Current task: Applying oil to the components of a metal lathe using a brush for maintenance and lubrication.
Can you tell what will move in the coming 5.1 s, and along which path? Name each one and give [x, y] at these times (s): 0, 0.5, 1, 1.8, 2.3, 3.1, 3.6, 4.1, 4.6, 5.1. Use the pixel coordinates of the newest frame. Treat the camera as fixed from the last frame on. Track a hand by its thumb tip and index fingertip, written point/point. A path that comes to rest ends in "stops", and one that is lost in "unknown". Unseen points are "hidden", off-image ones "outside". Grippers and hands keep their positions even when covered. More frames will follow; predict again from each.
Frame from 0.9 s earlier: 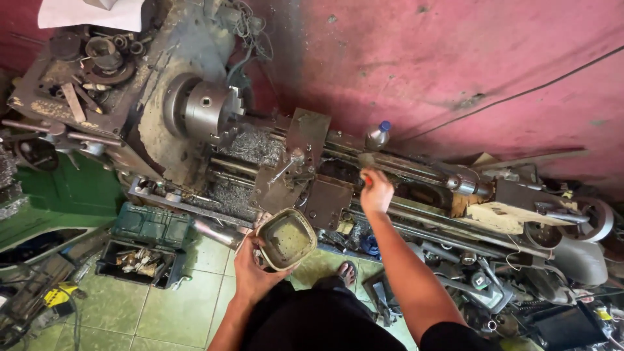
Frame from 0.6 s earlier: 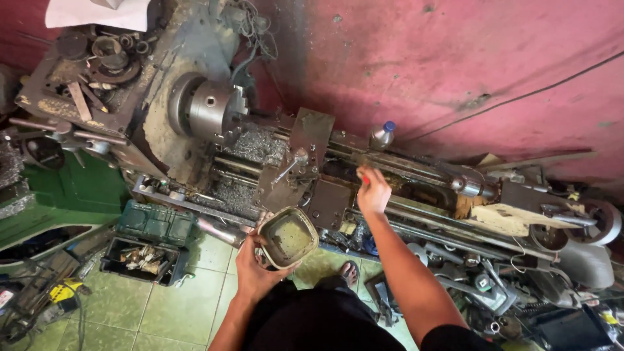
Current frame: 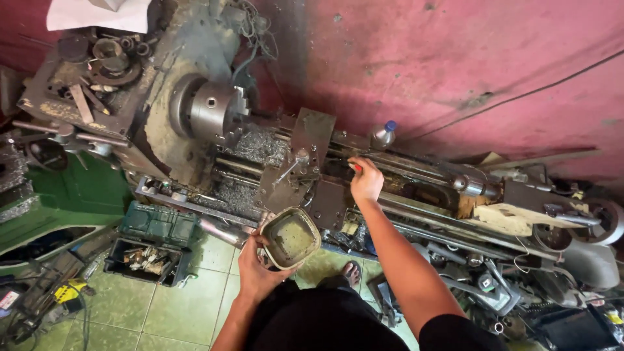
square plastic oil container: [290, 239] [285, 238] [288, 236] [287, 235] [287, 233] [298, 231] [308, 229] stops
small brush with red-tipped handle: [352, 164] [345, 160] [360, 146] [376, 140] [379, 143] [339, 160] [395, 173] [398, 160] [417, 166] [394, 168]
left hand: [297, 266]/[268, 241] [293, 265]/[262, 235] [294, 263]/[264, 234] [297, 263]/[265, 229] [294, 261]/[265, 233] [302, 256]/[277, 237] [309, 257]/[286, 229] [311, 256]/[285, 231] [308, 256]/[276, 219] [311, 255]/[285, 229]
right hand: [362, 172]/[350, 160] [353, 171]/[340, 158] [360, 140]/[358, 143] [381, 135]/[379, 135] [383, 143]/[383, 141] [349, 169]/[336, 158] [399, 188]/[392, 173] [404, 159]/[405, 163] [420, 167]/[420, 167] [399, 181]/[390, 168]

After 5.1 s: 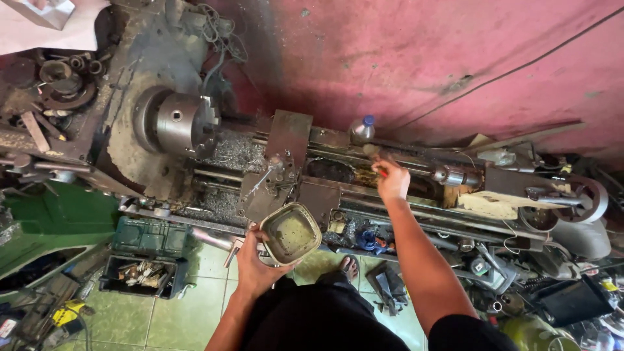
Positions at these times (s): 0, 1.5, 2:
small brush with red-tipped handle: [377, 163] [431, 177] [430, 182]
right hand: [384, 175]/[374, 163] [431, 185]/[433, 182] [430, 185]/[434, 181]

